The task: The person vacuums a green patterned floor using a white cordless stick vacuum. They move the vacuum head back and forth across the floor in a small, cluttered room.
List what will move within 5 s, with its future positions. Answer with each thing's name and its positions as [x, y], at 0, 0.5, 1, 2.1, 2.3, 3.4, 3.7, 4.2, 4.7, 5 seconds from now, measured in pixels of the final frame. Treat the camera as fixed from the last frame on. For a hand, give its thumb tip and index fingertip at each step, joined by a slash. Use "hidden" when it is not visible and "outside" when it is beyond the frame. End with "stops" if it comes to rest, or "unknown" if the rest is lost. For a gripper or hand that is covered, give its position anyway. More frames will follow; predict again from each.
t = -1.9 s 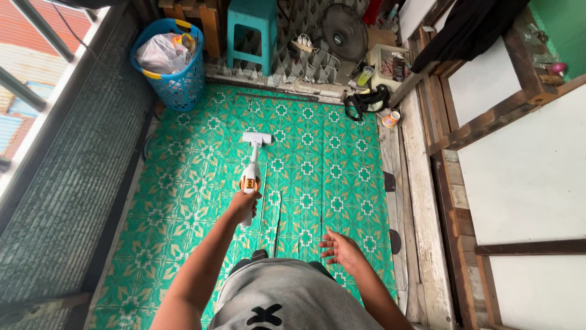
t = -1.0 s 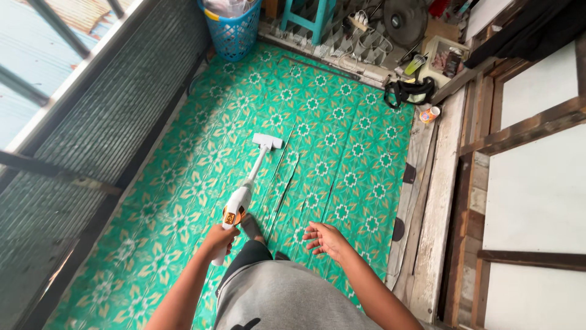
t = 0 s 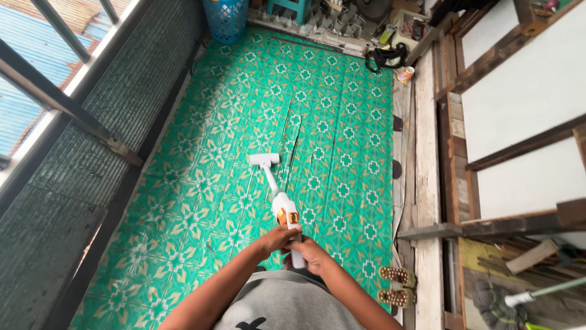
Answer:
white cordless stick vacuum: [279, 197] [296, 292] outside [330, 177] [336, 137] [342, 103] [334, 139] [324, 216] [318, 318] [326, 321]
left hand: [299, 228]/[299, 238] [285, 309]/[293, 313] outside [294, 212]/[301, 217] [296, 168]/[302, 174] [307, 110]/[312, 117] [296, 143]/[302, 150] [287, 215]/[293, 222] outside outside
right hand: [286, 242]/[285, 243] outside outside [333, 210]/[337, 213] [339, 168]/[342, 173] [348, 130]/[355, 135] [341, 173]/[348, 180] [333, 263]/[340, 268] outside outside

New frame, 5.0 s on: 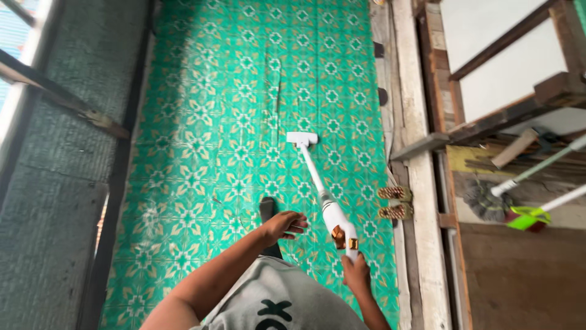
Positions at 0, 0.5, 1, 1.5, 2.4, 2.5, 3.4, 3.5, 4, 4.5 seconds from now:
white cordless stick vacuum: [328, 202] [317, 102] [309, 25] outside [305, 33] [305, 48] [309, 137] [309, 136] [306, 60] outside
left hand: [298, 212]/[304, 217] [275, 117]/[281, 124] [273, 35]/[280, 43] outside [264, 28]/[271, 37] [265, 42]/[272, 51] [297, 147]/[301, 155] [297, 141]/[302, 149] [286, 54]/[291, 63] outside/[272, 2]
right hand: [342, 254]/[349, 255] [330, 137]/[336, 143] [317, 53]/[324, 62] outside [314, 63]/[321, 72] [315, 79]/[323, 87] [321, 185]/[329, 189] [321, 181]/[330, 185] [316, 94]/[323, 102] [314, 20]/[320, 30]

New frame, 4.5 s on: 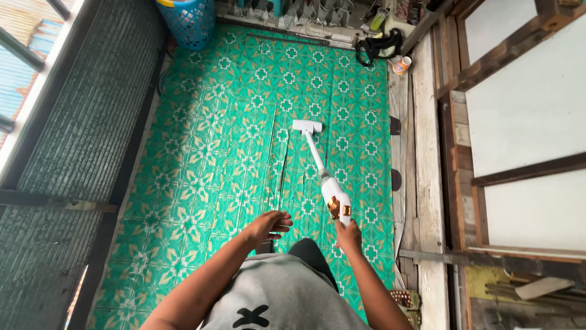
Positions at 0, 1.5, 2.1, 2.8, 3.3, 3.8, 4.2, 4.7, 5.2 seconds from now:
white cordless stick vacuum: [326, 179] [320, 176] [318, 288] outside [313, 244] [318, 146] [330, 104] [330, 116] [327, 181]
left hand: [282, 212]/[288, 217] [277, 190]/[284, 196] [307, 315]/[311, 319] outside [291, 268]/[297, 273] [284, 175]/[291, 181] [285, 136]/[291, 142] [292, 130]/[297, 136] [287, 183]/[293, 189]
right hand: [337, 222]/[344, 227] [332, 218]/[339, 224] outside outside [323, 298]/[330, 302] [327, 184]/[332, 190] [338, 133]/[343, 141] [344, 146]/[351, 154] [342, 226]/[348, 232]

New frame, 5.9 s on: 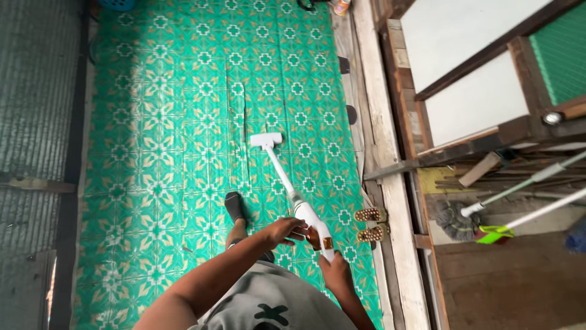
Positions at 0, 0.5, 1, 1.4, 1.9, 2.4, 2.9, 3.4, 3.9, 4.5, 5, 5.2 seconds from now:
white cordless stick vacuum: [299, 203] [298, 180] [277, 91] [268, 37] outside outside [266, 49] [277, 116] [287, 175] [277, 113] [260, 44] [258, 17]
left hand: [302, 221]/[307, 226] [304, 197]/[310, 204] [259, 100]/[266, 107] [232, 59]/[241, 66] [223, 5]/[230, 12] outside/[235, 3] [229, 58]/[236, 65] [248, 123]/[255, 129] [270, 189]/[277, 194] [249, 135]/[258, 142] [224, 59]/[234, 68] [224, 35]/[233, 43]
right hand: [320, 255]/[330, 258] [314, 229]/[323, 233] [289, 123]/[295, 130] [280, 65]/[286, 74] [277, 17]/[284, 27] [277, 11]/[286, 22] [281, 76]/[289, 86] [293, 151]/[302, 160] [304, 222]/[313, 226] [289, 150]/[298, 159] [271, 73]/[280, 84] [269, 45]/[277, 57]

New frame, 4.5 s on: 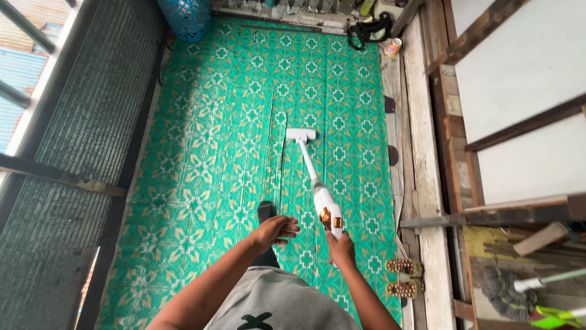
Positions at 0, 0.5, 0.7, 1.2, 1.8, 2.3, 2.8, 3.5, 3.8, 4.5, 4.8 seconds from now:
white cordless stick vacuum: [319, 188] [309, 111] [309, 83] [316, 42] [313, 74] [314, 144] [316, 201] [313, 136] [312, 89] [311, 54] [315, 68]
left hand: [289, 218]/[297, 223] [273, 132]/[281, 140] [275, 106]/[283, 114] [282, 58]/[288, 64] [275, 75]/[281, 82] [272, 148]/[277, 154] [316, 228]/[315, 221] [293, 161]/[294, 158] [281, 119]/[285, 119] [264, 96]/[267, 97] [269, 93]/[272, 95]
right hand: [327, 231]/[335, 240] [317, 143]/[324, 154] [317, 113]/[324, 123] [323, 65]/[329, 76] [324, 103]/[332, 113] [326, 181]/[334, 189] [333, 253]/[343, 249] [323, 170]/[333, 163] [324, 115]/[340, 104] [323, 72]/[336, 62] [329, 88]/[343, 77]

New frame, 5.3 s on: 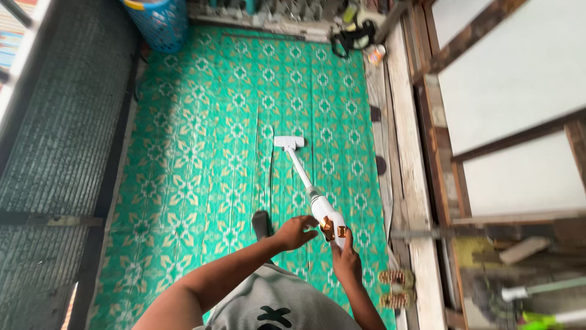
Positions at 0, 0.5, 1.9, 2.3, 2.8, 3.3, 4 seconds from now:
white cordless stick vacuum: [315, 196] [315, 256] [309, 68] [312, 52] [315, 99] [322, 166] [330, 316]
left hand: [316, 233]/[316, 221] [325, 310]/[332, 280] [284, 96]/[284, 91] [283, 81]/[284, 79] [286, 114]/[288, 111] [281, 193]/[282, 189] outside
right hand: [333, 242]/[349, 226] [332, 316]/[349, 295] [320, 94]/[330, 93] [322, 72]/[332, 71] [327, 125]/[339, 123] [333, 204]/[346, 202] outside

